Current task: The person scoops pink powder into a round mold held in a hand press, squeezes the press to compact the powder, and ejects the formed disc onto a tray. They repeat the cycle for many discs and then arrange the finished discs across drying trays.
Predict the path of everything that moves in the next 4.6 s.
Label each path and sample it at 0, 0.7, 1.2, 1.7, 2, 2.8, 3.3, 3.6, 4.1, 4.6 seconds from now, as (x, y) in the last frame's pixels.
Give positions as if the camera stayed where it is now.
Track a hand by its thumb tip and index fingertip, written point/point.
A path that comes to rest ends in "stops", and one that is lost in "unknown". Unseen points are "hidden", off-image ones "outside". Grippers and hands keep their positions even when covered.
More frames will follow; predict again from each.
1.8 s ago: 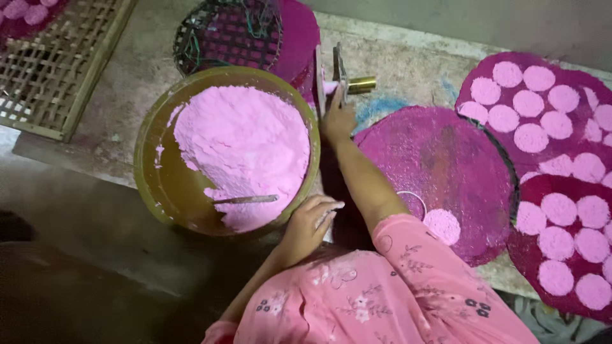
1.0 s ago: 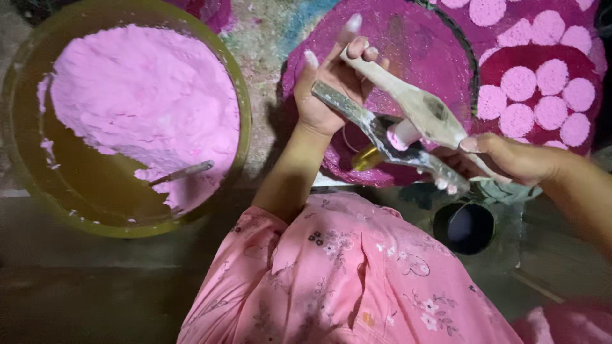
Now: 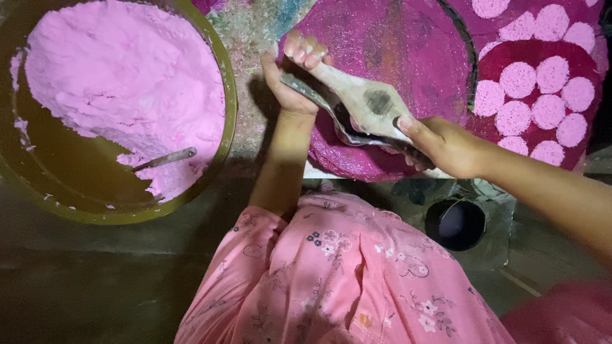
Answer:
press mold with handles and brass barrel: (352, 124) (347, 114) (355, 110) (387, 76) (467, 88) (179, 208) outside (18, 134) outside outside
wooden press plunger with white piston: (373, 103) (368, 94) (377, 89) (434, 84) (515, 87) (202, 236) (92, 149) outside outside outside
thin white ring: (354, 127) (354, 127) (354, 127) (354, 127) (352, 122) (319, 43) stops
left hand: (272, 48)/(289, 58) (273, 28)/(291, 44) (284, 26)/(301, 41) (343, 107)/(340, 83) (348, 148)/(344, 83) (195, 205)/(210, 174) outside/(2, 170) (42, 151)/(57, 135) (25, 167)/(30, 158) outside
right hand: (405, 121)/(407, 156) (395, 115)/(398, 136) (406, 107)/(415, 138) (445, 133)/(420, 125) (505, 142)/(465, 123) (240, 213)/(212, 154) (99, 111)/(84, 82) outside outside outside

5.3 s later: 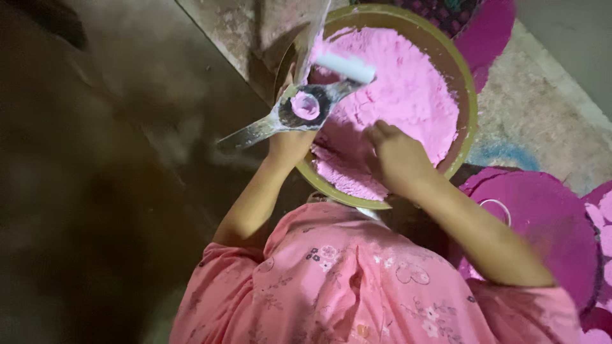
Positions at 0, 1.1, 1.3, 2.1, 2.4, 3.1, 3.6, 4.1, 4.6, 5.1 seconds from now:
press mold with handles and brass barrel: (302, 108) (293, 106) (293, 106) (344, 142) (361, 147) (370, 136) (359, 128) (352, 133) (342, 131) (322, 102)
wooden press plunger with white piston: (316, 57) (302, 57) (302, 56) (384, 99) (404, 126) (416, 100) (412, 94) (412, 97) (398, 84) (357, 53)
metal spoon: hidden hidden hidden (422, 149) (422, 147) (420, 142) (418, 137) (414, 144) (423, 136) (426, 102)
left hand: (326, 109)/(305, 79) (315, 103)/(300, 87) (313, 106)/(296, 87) (360, 147)/(360, 107) (381, 164)/(378, 126) (383, 147)/(386, 103) (377, 136)/(382, 113) (375, 143)/(375, 99) (363, 131)/(367, 82) (357, 109)/(351, 88)
right hand: (366, 153)/(365, 139) (351, 125)/(352, 115) (367, 149)/(370, 146) (470, 170)/(455, 143) (427, 181)/(415, 166) (434, 167)/(426, 145) (488, 163)/(469, 148) (521, 187)/(496, 161) (517, 192)/(502, 160) (497, 163)/(494, 142)

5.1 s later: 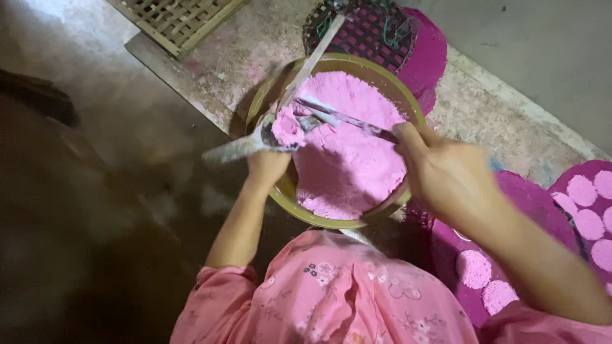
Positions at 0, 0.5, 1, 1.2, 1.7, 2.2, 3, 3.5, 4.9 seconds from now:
press mold with handles and brass barrel: (277, 134) (297, 134) (252, 96) (357, 171) (429, 251) (489, 255) (574, 306) (510, 293) (490, 249)
wooden press plunger with white piston: (296, 94) (302, 71) (280, 47) (422, 136) (523, 316) (556, 321) outside outside (525, 253)
thin white ring: (466, 227) (466, 227) (466, 227) (466, 227) (466, 227) (459, 236) (447, 254) (452, 263) (452, 263)
metal spoon: (346, 119) (346, 137) (304, 167) (306, 171) (308, 180) stops
left hand: (306, 135)/(298, 120) (311, 133)/(293, 101) (278, 114)/(278, 113) (363, 199)/(379, 187) (438, 276)/(450, 254) (510, 291)/(541, 262) (447, 275)/(454, 269) (507, 249)/(513, 228) (473, 171)/(489, 166)
right hand: (400, 154)/(395, 139) (357, 161)/(348, 138) (338, 177)/(324, 149) (459, 153)/(430, 105) (489, 318)/(543, 311) outside/(521, 311) outside/(561, 339) outside/(525, 339) (553, 291)/(515, 313)

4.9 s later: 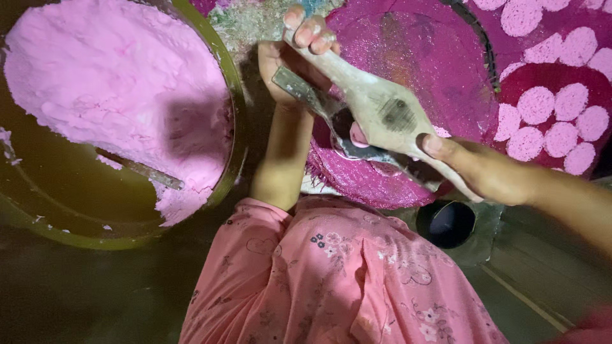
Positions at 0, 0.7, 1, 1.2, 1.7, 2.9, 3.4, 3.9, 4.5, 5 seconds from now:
press mold with handles and brass barrel: (352, 132) (345, 125) (362, 139) (353, 130) (345, 132) (479, 156) (409, 144) (354, 145) (351, 127) (344, 134)
wooden press plunger with white piston: (387, 113) (381, 117) (397, 122) (389, 116) (398, 142) (530, 185) (454, 155) (381, 122) (375, 110) (368, 117)
thin white ring: (352, 140) (352, 140) (352, 140) (352, 140) (352, 140) (339, 122) (343, 140) stops
left hand: (279, 46)/(289, 28) (281, 28)/(300, 30) (304, 49)/(321, 44) (292, 41)/(314, 36) (268, 40)/(309, 33) (324, 155)/(332, 144) (353, 143)/(336, 98) (254, 59)/(285, 65) (268, 45)/(293, 59) (256, 56)/(289, 73)
right hand: (429, 139)/(416, 165) (409, 150)/(395, 148) (425, 148)/(412, 174) (419, 147)/(411, 161) (430, 195)/(407, 149) (510, 239)/(484, 186) (469, 211)/(426, 182) (415, 137)/(425, 172) (402, 133)/(414, 134) (395, 134)/(408, 155)

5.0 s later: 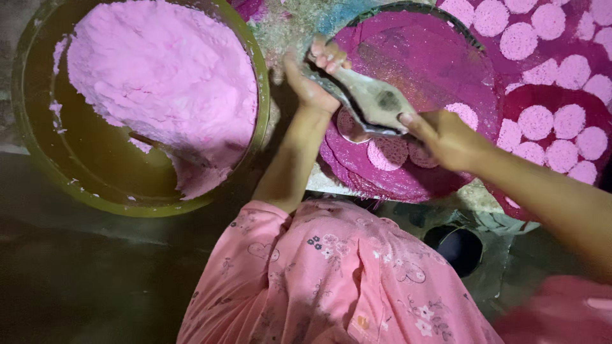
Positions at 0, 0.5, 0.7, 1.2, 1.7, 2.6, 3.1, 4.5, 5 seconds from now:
press mold with handles and brass barrel: (359, 115) (359, 98) (346, 92) (463, 115) (424, 119) (202, 208) (131, 149) (58, 135) (62, 143)
wooden press plunger with white piston: (381, 99) (382, 83) (373, 88) (493, 118) (460, 128) (251, 226) (106, 102) outside outside
thin white ring: (357, 123) (357, 123) (357, 123) (356, 122) (381, 74) (375, 42) stops
left hand: (288, 41)/(314, 57) (289, 22)/(317, 37) (285, 20)/(314, 21) (350, 146)/(359, 90) (382, 109)/(414, 57) (184, 202)/(196, 171) (152, 160)/(166, 154) (75, 116)/(45, 112) (82, 126)/(55, 125)
right hand: (404, 114)/(416, 140) (403, 103)/(413, 112) (394, 113)/(397, 121) (493, 162)/(452, 149) (445, 177)/(445, 169) (276, 202)/(285, 187) (136, 57)/(69, 43) (163, 115)/(162, 109) (99, 74)/(104, 74)

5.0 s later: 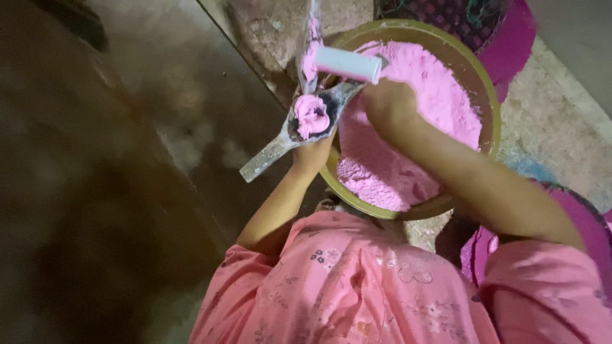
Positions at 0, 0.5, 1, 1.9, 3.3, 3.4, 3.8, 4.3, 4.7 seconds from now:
press mold with handles and brass barrel: (310, 118) (306, 115) (336, 154) (360, 147) (367, 146) (360, 148) (370, 145) (347, 111) (358, 108)
wooden press plunger with white piston: (320, 59) (319, 58) (392, 106) (405, 112) (426, 119) (417, 122) (426, 114) (391, 45) (383, 29)
metal spoon: hidden hidden (430, 156) (427, 169) (432, 171) (432, 170) (431, 167) (395, 148) (409, 133)
left hand: (333, 120)/(321, 106) (331, 116)/(322, 106) (350, 149)/(352, 109) (374, 132)/(377, 118) (370, 164)/(390, 132) (365, 146)/(389, 140) (374, 155)/(394, 121) (370, 103)/(350, 60) (370, 113)/(365, 81)
right hand: (372, 101)/(373, 102) (346, 158)/(346, 155) (457, 163)/(444, 154) (478, 206)/(467, 187) (412, 182)/(413, 172) (428, 188)/(428, 174) (417, 174)/(420, 167) (401, 163)/(401, 128) (414, 153)/(410, 122)

